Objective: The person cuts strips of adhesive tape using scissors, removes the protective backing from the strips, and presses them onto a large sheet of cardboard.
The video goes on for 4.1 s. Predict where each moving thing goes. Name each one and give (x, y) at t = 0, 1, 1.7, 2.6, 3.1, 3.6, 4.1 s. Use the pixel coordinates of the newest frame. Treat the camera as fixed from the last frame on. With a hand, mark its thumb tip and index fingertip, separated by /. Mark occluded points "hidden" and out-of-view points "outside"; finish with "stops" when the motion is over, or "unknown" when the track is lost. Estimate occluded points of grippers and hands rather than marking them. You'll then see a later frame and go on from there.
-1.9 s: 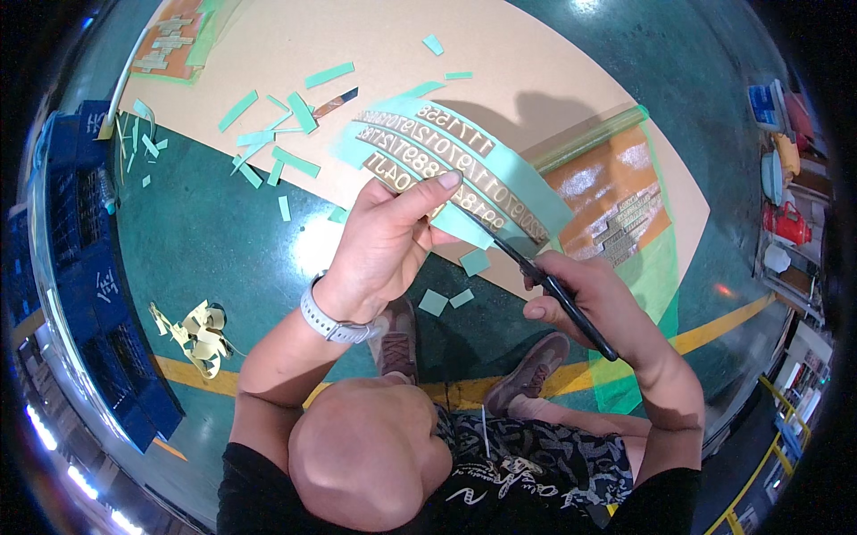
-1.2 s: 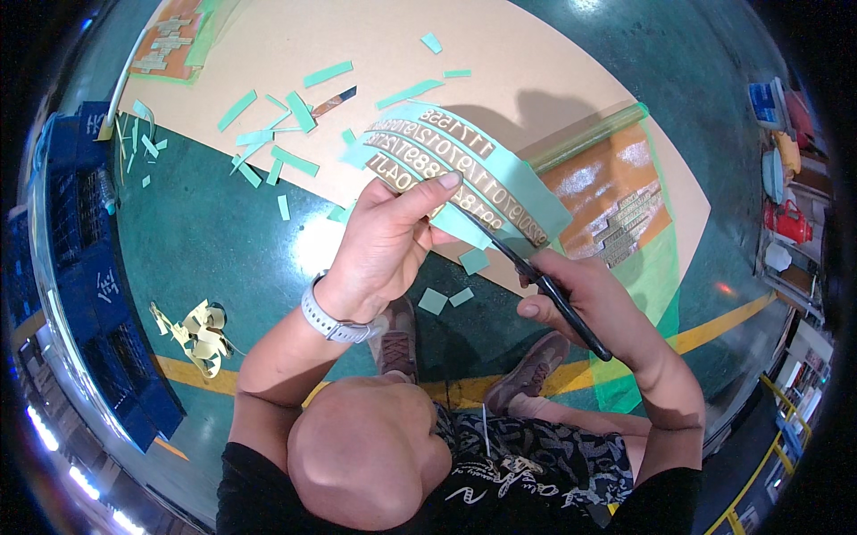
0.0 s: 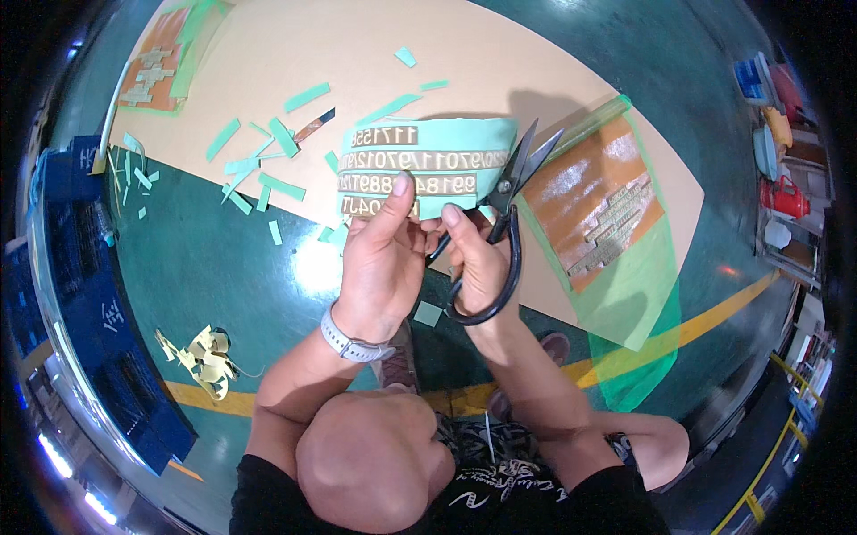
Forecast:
black scissors: (498, 207) (533, 271) (533, 293) (538, 286) (547, 295) (553, 297) (556, 298)
green adhesive sheet with number strips: (422, 166) (361, 159) (385, 180) (381, 179) (391, 191) (389, 196) (396, 193)
left hand: (394, 187)/(416, 168) (297, 152)/(323, 132) (334, 165)/(358, 151) (348, 162)/(371, 153) (319, 188)/(349, 150) (315, 203)/(344, 157) (338, 204)/(359, 164)
right hand: (441, 211)/(460, 187) (546, 329)/(519, 267) (540, 355)/(522, 290) (532, 330)/(531, 293) (537, 351)/(551, 295) (545, 349)/(561, 289) (551, 351)/(558, 297)

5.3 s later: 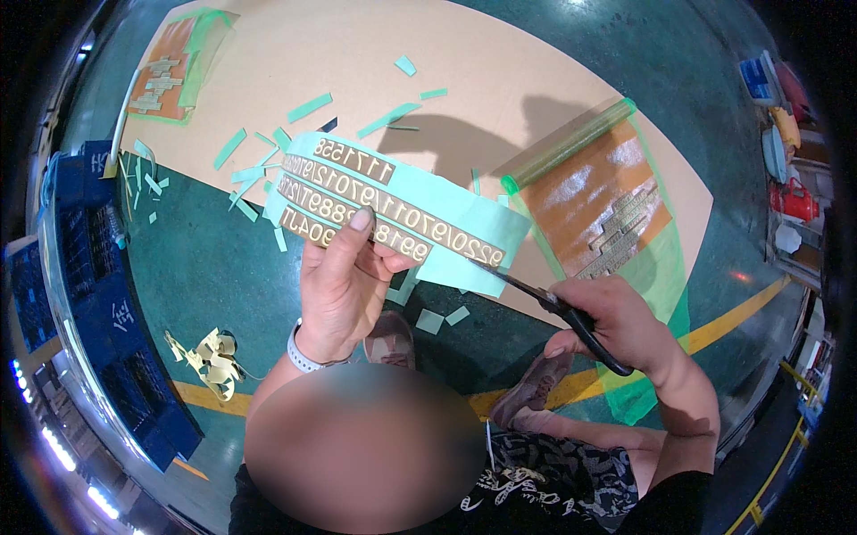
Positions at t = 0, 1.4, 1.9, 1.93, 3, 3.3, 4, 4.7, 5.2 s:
black scissors: (558, 308) (546, 306) (543, 301) (543, 301) (539, 293) (537, 294) (533, 294) (530, 230) (503, 269)
green adhesive sheet with number strips: (395, 207) (416, 203) (416, 210) (416, 210) (420, 207) (424, 213) (420, 214) (412, 195) (342, 153)
small green tape offcut: hidden hidden hidden hidden hidden hidden hidden (454, 234) (445, 284)
left hand: (356, 215)/(368, 179) (399, 208)/(404, 189) (403, 202)/(405, 182) (403, 202)/(405, 182) (409, 209)/(414, 185) (413, 206)/(414, 181) (413, 205)/(414, 188) (386, 195)/(398, 182) (307, 155)/(319, 138)
right hand: (548, 355)/(557, 310) (532, 356)/(552, 311) (527, 345)/(550, 307) (527, 344)/(551, 308) (523, 332)/(552, 303) (521, 335)/(549, 305) (515, 328)/(543, 301) (481, 241)/(501, 210) (468, 278)/(486, 253)

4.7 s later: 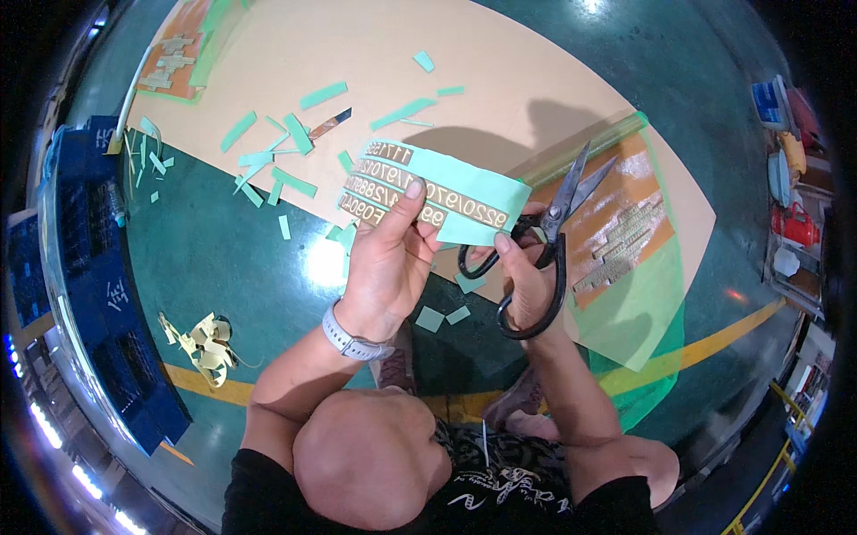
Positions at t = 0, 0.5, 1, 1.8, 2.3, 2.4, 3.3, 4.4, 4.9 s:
black scissors: (545, 234) (512, 271) (454, 234) (436, 240) (437, 241) (439, 241) (448, 243) (505, 287) (500, 281)
green adhesive sheet with number strips: (431, 190) (362, 142) (381, 157) (363, 160) (366, 162) (370, 162) (358, 159) (380, 169) (385, 170)
small green tape offcut: (469, 233) (454, 282) (414, 206) hidden hidden hidden hidden hidden hidden
left hand: (405, 188)/(418, 176) (327, 141)/(340, 124) (344, 161)/(363, 141) (336, 163)/(355, 147) (339, 165)/(355, 147) (341, 166)/(357, 148) (332, 165)/(347, 144) (366, 157)/(378, 141) (374, 162)/(389, 142)
right hand: (496, 241)/(517, 212) (478, 277)/(497, 254) (424, 253)/(436, 213) (409, 262)/(424, 218) (410, 258)/(427, 217) (413, 256)/(427, 217) (427, 241)/(428, 234) (493, 333)/(496, 291) (485, 322)/(488, 276)

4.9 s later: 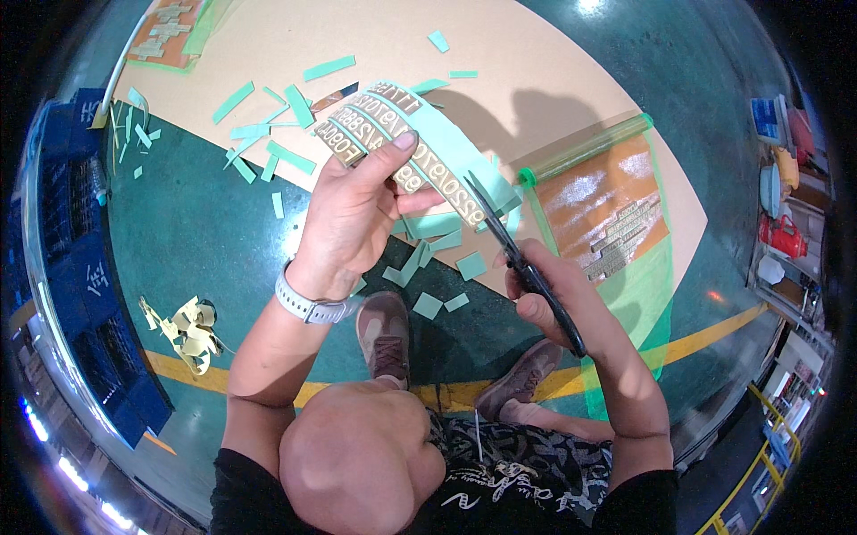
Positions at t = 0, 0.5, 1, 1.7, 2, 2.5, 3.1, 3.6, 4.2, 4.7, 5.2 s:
green adhesive sheet with number strips: (412, 147) (410, 149) (408, 149) (414, 147) (425, 153) (424, 152) (430, 156) (431, 158) (437, 163) (439, 165) (443, 172)
left hand: (403, 137)/(416, 118) (401, 136)/(415, 120) (402, 139)/(412, 120) (407, 143)/(417, 124) (418, 149)/(429, 129) (417, 148)/(429, 130) (429, 157)/(437, 139) (438, 169)/(448, 149) (450, 177)/(462, 159) (449, 183)/(461, 159) (455, 198)/(464, 167)
right hand: (517, 314)/(505, 265) (507, 307)/(512, 271) (506, 306)/(516, 274) (514, 306)/(518, 276) (514, 304)/(519, 275) (511, 298)/(525, 276) (509, 297)/(523, 277) (506, 299)/(516, 275) (505, 299)/(519, 273) (502, 303)/(521, 276) (499, 304)/(520, 281)

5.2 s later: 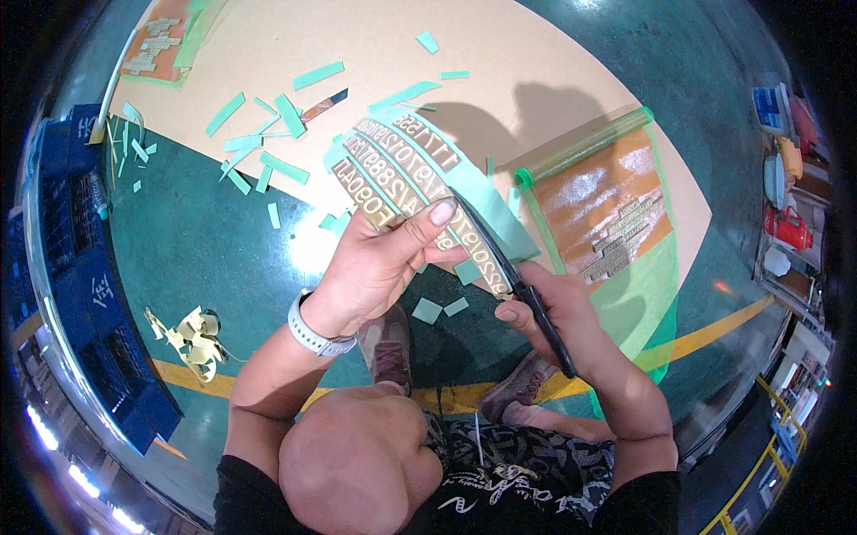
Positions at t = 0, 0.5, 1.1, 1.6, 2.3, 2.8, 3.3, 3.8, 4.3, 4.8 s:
black scissors: (520, 289) (520, 293) (522, 293) (526, 294) (526, 293) (528, 301) (577, 314) (569, 326) (568, 331) (569, 341)
green adhesive sheet with number strips: (426, 185) (419, 182) (411, 167) (416, 176) (416, 173) (392, 157) (450, 208) (455, 224) (455, 236) (457, 238)
left hand: (439, 212)/(449, 179) (407, 179)/(422, 158) (413, 184)/(424, 163) (415, 190)/(429, 168) (422, 182)/(432, 171) (396, 163)/(404, 140) (449, 231)/(467, 209) (457, 265)/(482, 237) (456, 276)/(478, 248) (456, 290)/(479, 259)
right hand: (490, 317)/(513, 291) (494, 326)/(513, 287) (496, 322)/(513, 289) (495, 320)/(514, 290) (492, 312)/(511, 291) (512, 349)/(515, 294) (575, 381)/(569, 310) (565, 386)/(568, 329) (565, 393)/(570, 331) (563, 398)/(577, 336)

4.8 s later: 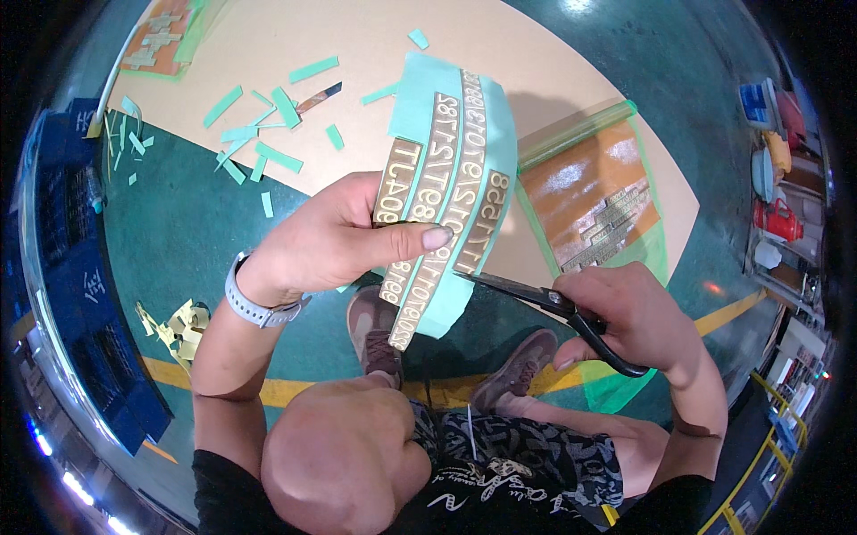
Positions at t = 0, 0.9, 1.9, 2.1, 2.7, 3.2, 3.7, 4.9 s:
black scissors: (560, 305) (563, 306) (561, 310) (559, 310) (567, 233) (492, 254) stops
green adhesive sheet with number strips: (445, 194) (451, 200) (452, 204) (448, 204) (404, 164) (389, 149) (382, 147) (371, 145)
left hand: (445, 241)/(466, 217) (452, 242)/(477, 210) (453, 245)/(475, 212) (453, 242)/(476, 211) (410, 182)/(431, 153) (408, 173)/(420, 139) (407, 176)/(416, 137) (408, 174)/(415, 125)
right hand: (558, 363)/(567, 301) (559, 359)/(581, 311) (553, 353)/(581, 315) (551, 351)/(576, 314) (541, 296)/(532, 218) (464, 307)/(473, 246) (470, 288)/(474, 245) (460, 281)/(473, 250)

